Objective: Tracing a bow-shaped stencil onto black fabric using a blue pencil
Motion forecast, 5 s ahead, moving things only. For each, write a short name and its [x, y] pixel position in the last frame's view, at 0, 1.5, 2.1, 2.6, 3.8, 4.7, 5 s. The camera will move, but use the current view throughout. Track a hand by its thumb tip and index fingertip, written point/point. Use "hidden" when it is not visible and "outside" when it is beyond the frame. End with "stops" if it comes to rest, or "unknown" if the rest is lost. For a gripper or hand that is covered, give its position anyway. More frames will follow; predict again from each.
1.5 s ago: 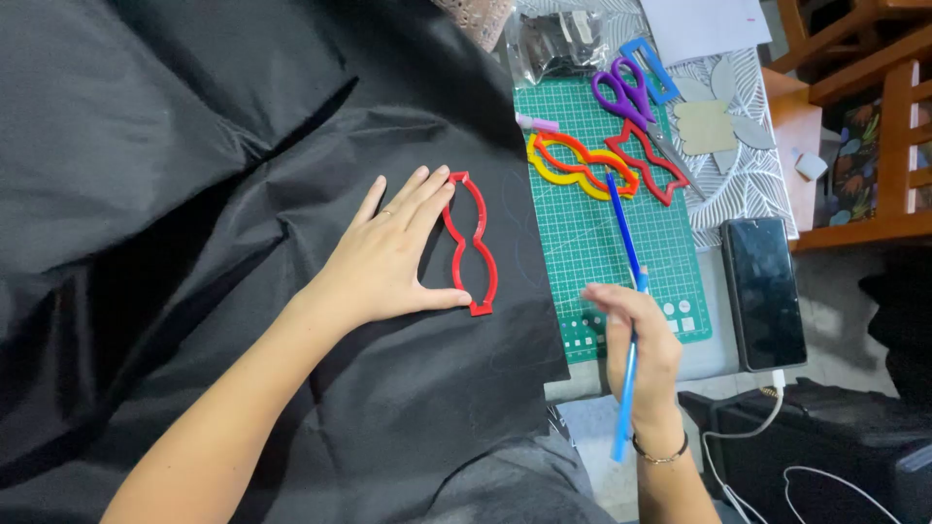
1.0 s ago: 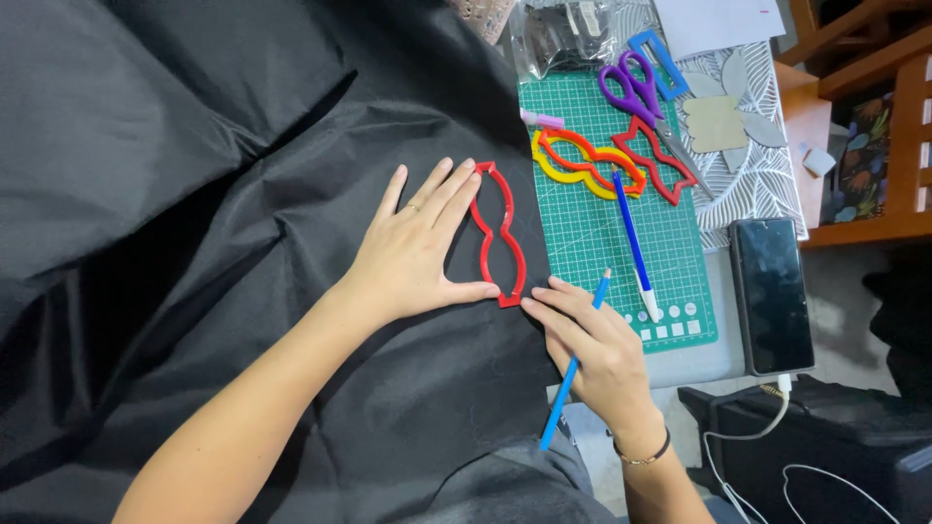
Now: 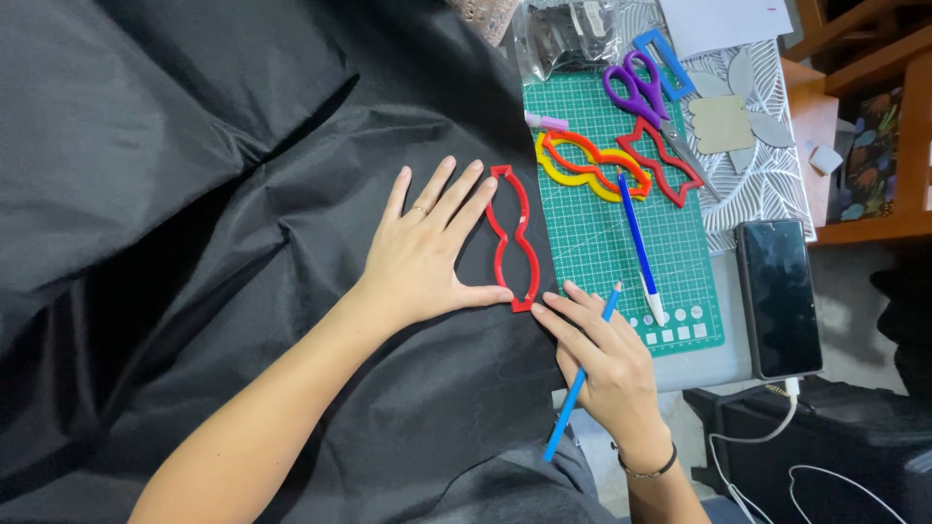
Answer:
blue pencil: [582, 374] [577, 370] [572, 372] [635, 219] [575, 173] [577, 199] [594, 211]
left hand: [511, 298]/[492, 180] [498, 299]/[478, 184] [499, 301]/[474, 184] [499, 308]/[473, 190] stops
right hand: [564, 333]/[535, 310] [558, 331]/[524, 309] [554, 335]/[520, 313] [550, 184]/[573, 180] [504, 170]/[523, 171] [501, 202]/[521, 204] [517, 217]/[537, 221]

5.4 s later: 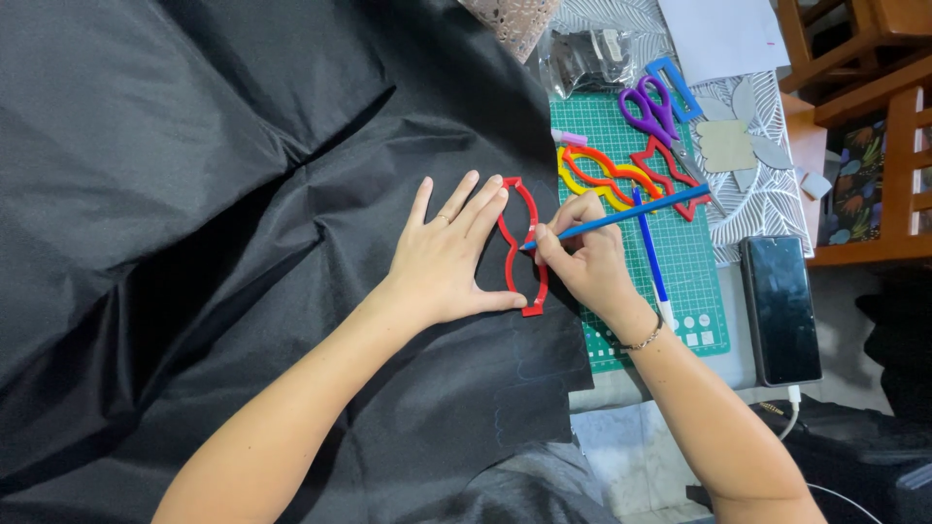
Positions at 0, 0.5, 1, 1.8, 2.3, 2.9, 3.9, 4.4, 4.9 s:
blue pencil: [616, 218] [616, 204] [614, 203] [599, 177] [627, 215] [620, 257] stops
right hand: [542, 226]/[559, 231] [542, 221]/[561, 224] [541, 215]/[559, 218] [532, 177]/[548, 178] [547, 209]/[567, 203] [551, 244]/[569, 245] [541, 252]/[559, 253] [548, 283]/[566, 281] [547, 284]/[565, 282]

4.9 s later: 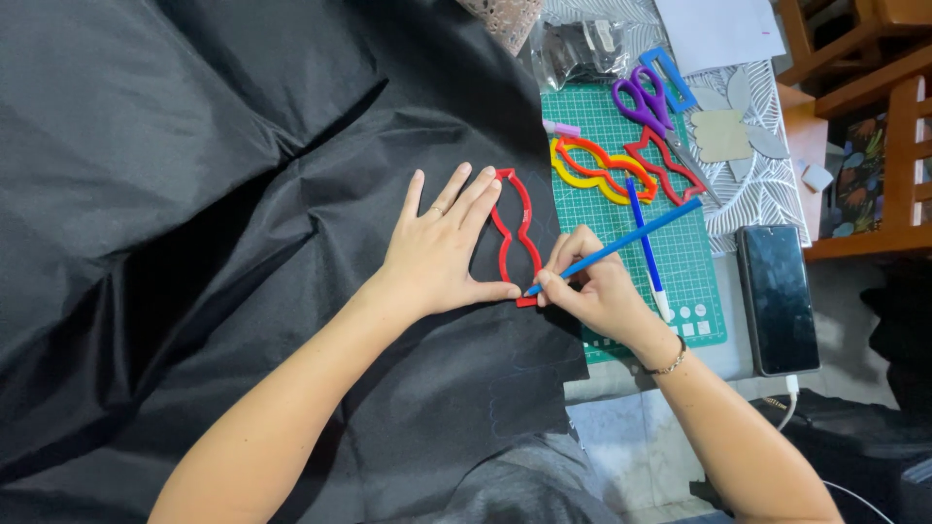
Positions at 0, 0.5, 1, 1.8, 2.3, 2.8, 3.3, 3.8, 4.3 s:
blue pencil: [613, 247] [603, 230] [626, 254] [590, 259] [634, 183] [582, 201] [557, 230] [560, 235] [582, 240]
right hand: [539, 275]/[557, 273] [526, 243]/[545, 242] [546, 273]/[567, 274] [529, 286]/[544, 283] [549, 179]/[568, 173] [518, 185]/[538, 185] [519, 220]/[531, 204] [520, 235]/[533, 227] [522, 241]/[537, 236]

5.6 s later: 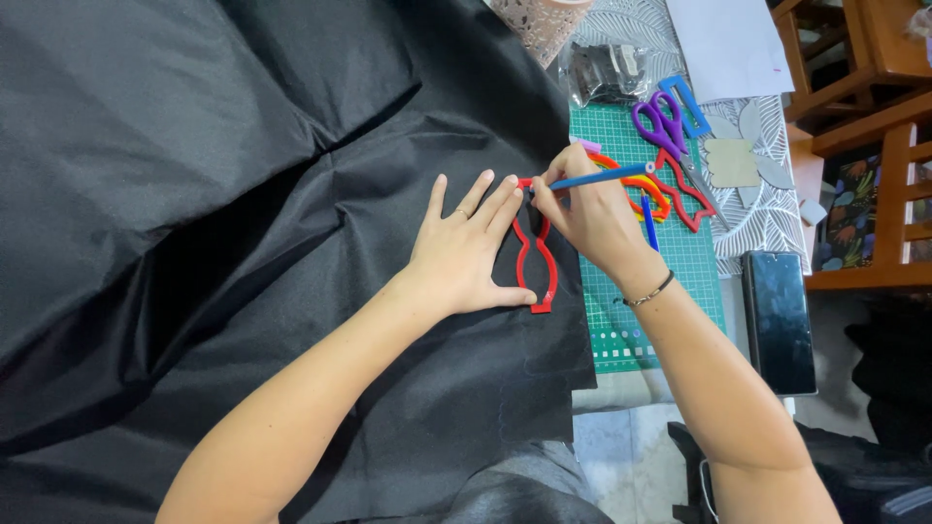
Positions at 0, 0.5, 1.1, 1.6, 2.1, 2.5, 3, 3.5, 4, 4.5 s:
blue pencil: [593, 178] [599, 187] [601, 228] [612, 256] [607, 279] [613, 262] [613, 245] [610, 243] [611, 235] [611, 254]
right hand: [532, 182]/[553, 180] [541, 213]/[563, 210] [536, 234]/[558, 231] [550, 270]/[571, 270] [543, 294]/[565, 292] [545, 285]/[569, 284] [547, 278]/[570, 276] [549, 251]/[568, 249] [542, 243]/[562, 239] [543, 278]/[569, 278]

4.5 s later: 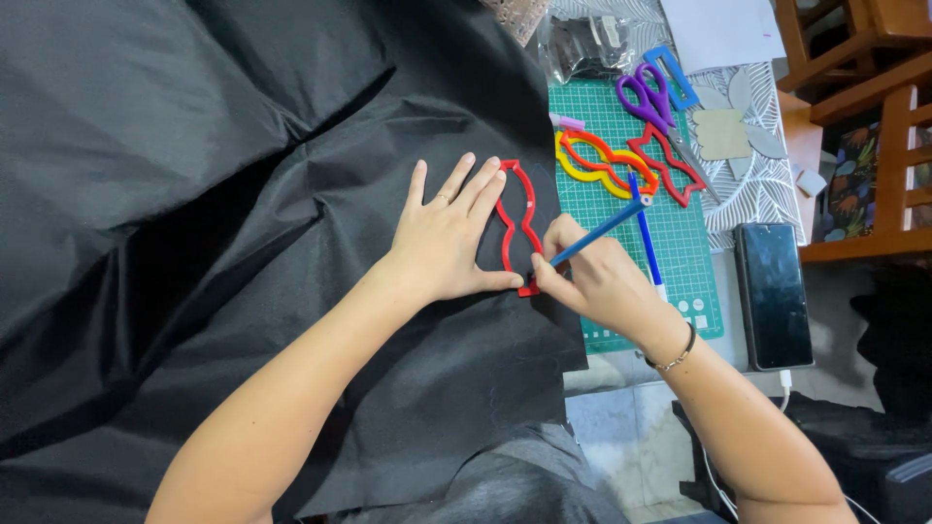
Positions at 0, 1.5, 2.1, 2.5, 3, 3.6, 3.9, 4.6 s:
blue pencil: [594, 234] [717, 411] [671, 415] [586, 450] [725, 340] [693, 378] [633, 397] [610, 401]
red rounded bow stencil: [518, 227] [454, 264] [457, 276] [512, 361] [711, 263] [695, 258] stops
large black fabric sheet: [288, 233] [288, 233] [288, 233] [288, 233] [288, 233] [288, 233] [287, 252] [273, 277]
left hand: [517, 288]/[500, 178] [471, 390]/[465, 377] [501, 384]/[496, 335] [526, 474]/[539, 442] [497, 475]/[508, 445] [245, 513]/[287, 413] [191, 485]/[250, 463] outside
right hand: [527, 262]/[553, 260] [677, 333]/[697, 329] [655, 335]/[640, 320] [536, 399]/[531, 345] [725, 276]/[739, 242] [651, 345]/[658, 309] [586, 389]/[587, 351] [618, 353]/[571, 367]

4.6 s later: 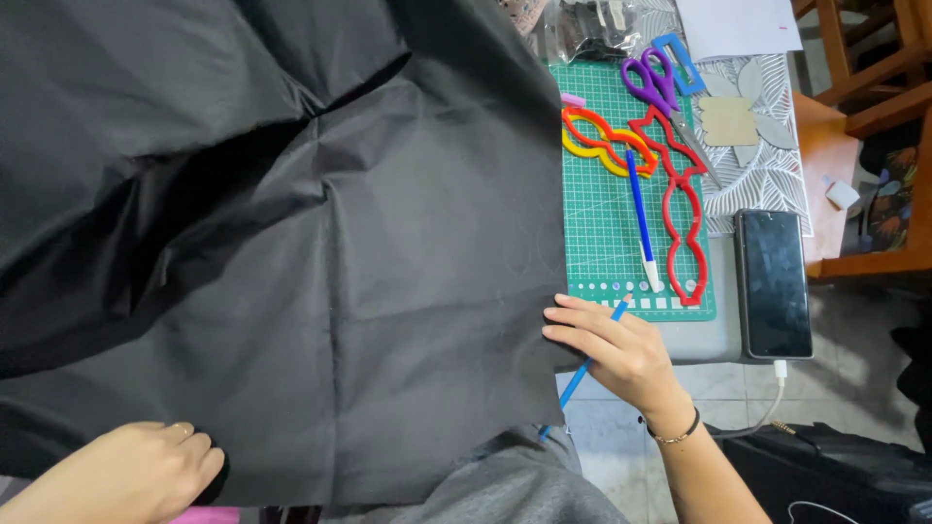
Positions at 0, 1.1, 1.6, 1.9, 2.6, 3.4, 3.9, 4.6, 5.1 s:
blue pencil: [585, 365] [595, 425] [578, 241] [583, 91] [517, 194] [549, 249] [558, 288] [570, 141] outside
large black fabric sheet: [284, 240] [285, 254] [292, 246] [273, 205] [254, 225] [209, 202] [217, 205] [251, 208] [244, 175]
small pink glue tube: [572, 100] [572, 100] [572, 100] [572, 100] [572, 100] [572, 100] [572, 100] [532, 144] outside
right hand: [597, 319]/[549, 330] [565, 412]/[556, 395] [563, 205]/[580, 155] [529, 66]/[531, 25] [454, 87]/[449, 11] [487, 220]/[484, 198] [508, 225]/[514, 213] [539, 117]/[544, 124] outside

